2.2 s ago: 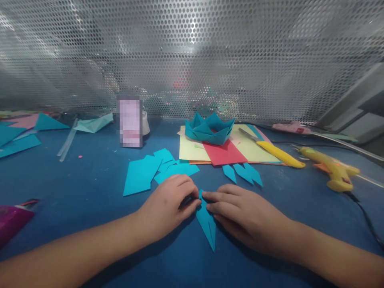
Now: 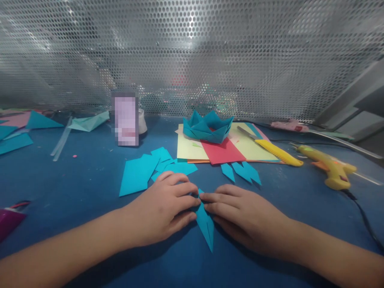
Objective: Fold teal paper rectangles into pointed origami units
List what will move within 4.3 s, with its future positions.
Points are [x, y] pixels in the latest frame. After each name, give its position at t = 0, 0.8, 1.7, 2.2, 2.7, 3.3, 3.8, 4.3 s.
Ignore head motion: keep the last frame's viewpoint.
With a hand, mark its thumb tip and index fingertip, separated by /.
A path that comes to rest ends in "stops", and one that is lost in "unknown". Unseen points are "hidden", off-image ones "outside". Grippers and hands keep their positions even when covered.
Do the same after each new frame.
teal folded paper origami unit: [205, 219] [203, 219] [204, 219] [205, 220] [206, 220] [206, 218] [214, 212] [213, 213]
left hand: [195, 213]/[201, 209] [192, 204]/[200, 201] [192, 206]/[190, 210] [198, 214]/[194, 208] [196, 214]/[207, 200] [197, 218]/[202, 207] [206, 215]/[207, 205] [205, 210]/[207, 217]
right hand: [216, 212]/[204, 214] [217, 214]/[205, 215] [216, 215]/[203, 213] [210, 217]/[202, 202] [214, 217]/[213, 200] [214, 221]/[205, 193] [217, 203]/[207, 192] [217, 198]/[214, 201]

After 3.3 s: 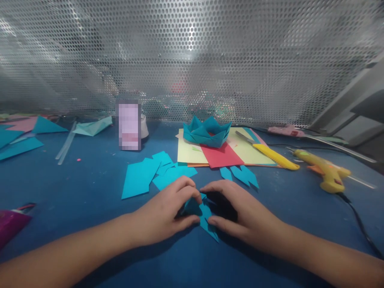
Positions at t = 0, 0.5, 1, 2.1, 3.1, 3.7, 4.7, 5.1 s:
teal folded paper origami unit: [205, 215] [211, 209] [211, 211] [209, 208] [205, 206] [205, 206] [206, 207] [206, 209]
left hand: [197, 216]/[201, 205] [204, 212]/[205, 203] [203, 208]/[205, 215] [201, 212]/[208, 213] [199, 212]/[205, 211] [202, 210]/[207, 210] [198, 215]/[199, 207] [198, 217]/[200, 205]
right hand: [212, 218]/[203, 193] [214, 202]/[206, 193] [214, 198]/[211, 201] [212, 198]/[208, 202] [215, 204]/[208, 205] [215, 205]/[208, 206] [219, 207]/[221, 215] [214, 210]/[208, 208]

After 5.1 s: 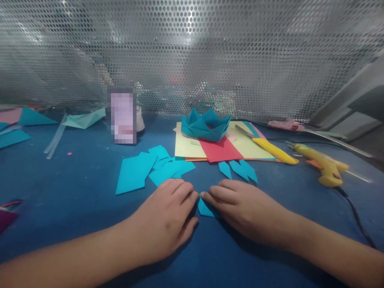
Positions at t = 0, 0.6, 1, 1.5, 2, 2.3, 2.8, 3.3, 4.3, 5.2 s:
teal folded paper origami unit: [205, 207] [203, 206] [204, 198] [203, 199] [203, 197] [202, 197] [203, 197] [202, 197] stops
left hand: [196, 216]/[198, 203] [193, 218]/[196, 196] [196, 219]/[202, 213] [186, 210]/[204, 215] [186, 216]/[203, 219] [186, 216]/[202, 220] [190, 220]/[203, 224] [190, 219]/[203, 226] [191, 227]/[209, 223] [188, 235]/[205, 224]
right hand: [214, 208]/[207, 205] [208, 220]/[204, 198] [217, 210]/[204, 205] [218, 202]/[206, 204] [214, 204]/[208, 211] [210, 201]/[210, 209] [209, 198]/[208, 202] stops

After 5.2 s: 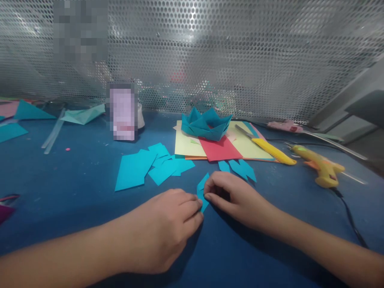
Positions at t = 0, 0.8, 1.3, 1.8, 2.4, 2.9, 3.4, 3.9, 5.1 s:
teal folded paper origami unit: [202, 196] [202, 197] [204, 198] [207, 204] [212, 203] [211, 202] [206, 201] [205, 202] [200, 199]
left hand: [188, 230]/[206, 220] [187, 238]/[204, 219] [190, 227]/[207, 223] [195, 224]/[202, 222] [196, 216]/[200, 215] [203, 228]/[205, 217] [202, 229]/[201, 215] [197, 226]/[198, 211] [195, 222]/[194, 207]
right hand: [209, 193]/[209, 198] [214, 194]/[210, 190] [212, 200]/[191, 188] [210, 193]/[210, 199] [213, 191]/[213, 198] [216, 188]/[212, 192] [209, 195]/[199, 191] [209, 194]/[206, 199] [210, 198]/[205, 202]

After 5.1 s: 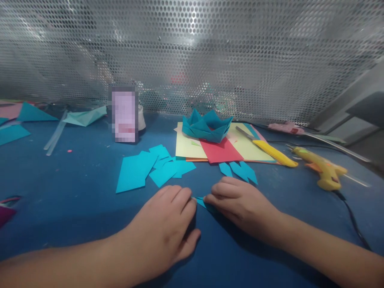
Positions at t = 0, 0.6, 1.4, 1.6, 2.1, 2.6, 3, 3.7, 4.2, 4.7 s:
teal folded paper origami unit: [201, 202] [201, 202] [200, 203] [202, 203] [200, 202] [200, 202] [202, 204] [201, 202] [203, 206] [209, 205]
left hand: [196, 226]/[196, 210] [196, 226]/[197, 198] [195, 225]/[191, 210] [195, 225]/[195, 208] [192, 228]/[196, 208] [193, 226]/[193, 211] [192, 228]/[194, 208] [195, 227]/[194, 210] [191, 230]/[197, 212] [191, 231]/[196, 215]
right hand: [212, 202]/[207, 205] [212, 205]/[206, 206] [214, 205]/[207, 207] [213, 200]/[206, 204] [213, 205]/[202, 202] [214, 210]/[205, 208] [217, 212]/[217, 216] [217, 211]/[210, 210] [216, 211]/[213, 211] [233, 218]/[238, 230]

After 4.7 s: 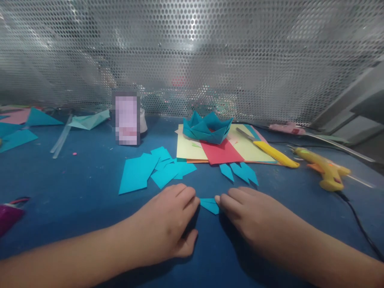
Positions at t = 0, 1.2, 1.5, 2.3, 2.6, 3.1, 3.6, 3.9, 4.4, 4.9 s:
left hand: [191, 229]/[195, 214] [192, 221]/[201, 212] [193, 221]/[201, 216] [190, 228]/[212, 224] [188, 226]/[212, 227] [190, 225]/[214, 226] [190, 226]/[213, 224] [192, 227]/[214, 221] [196, 226]/[214, 224] [198, 225]/[214, 224]
right hand: [231, 217]/[236, 229] [221, 207]/[207, 201] [220, 210]/[208, 206] [218, 200]/[213, 207] [215, 202]/[212, 207] [212, 201]/[212, 205] [211, 200]/[212, 203] stops

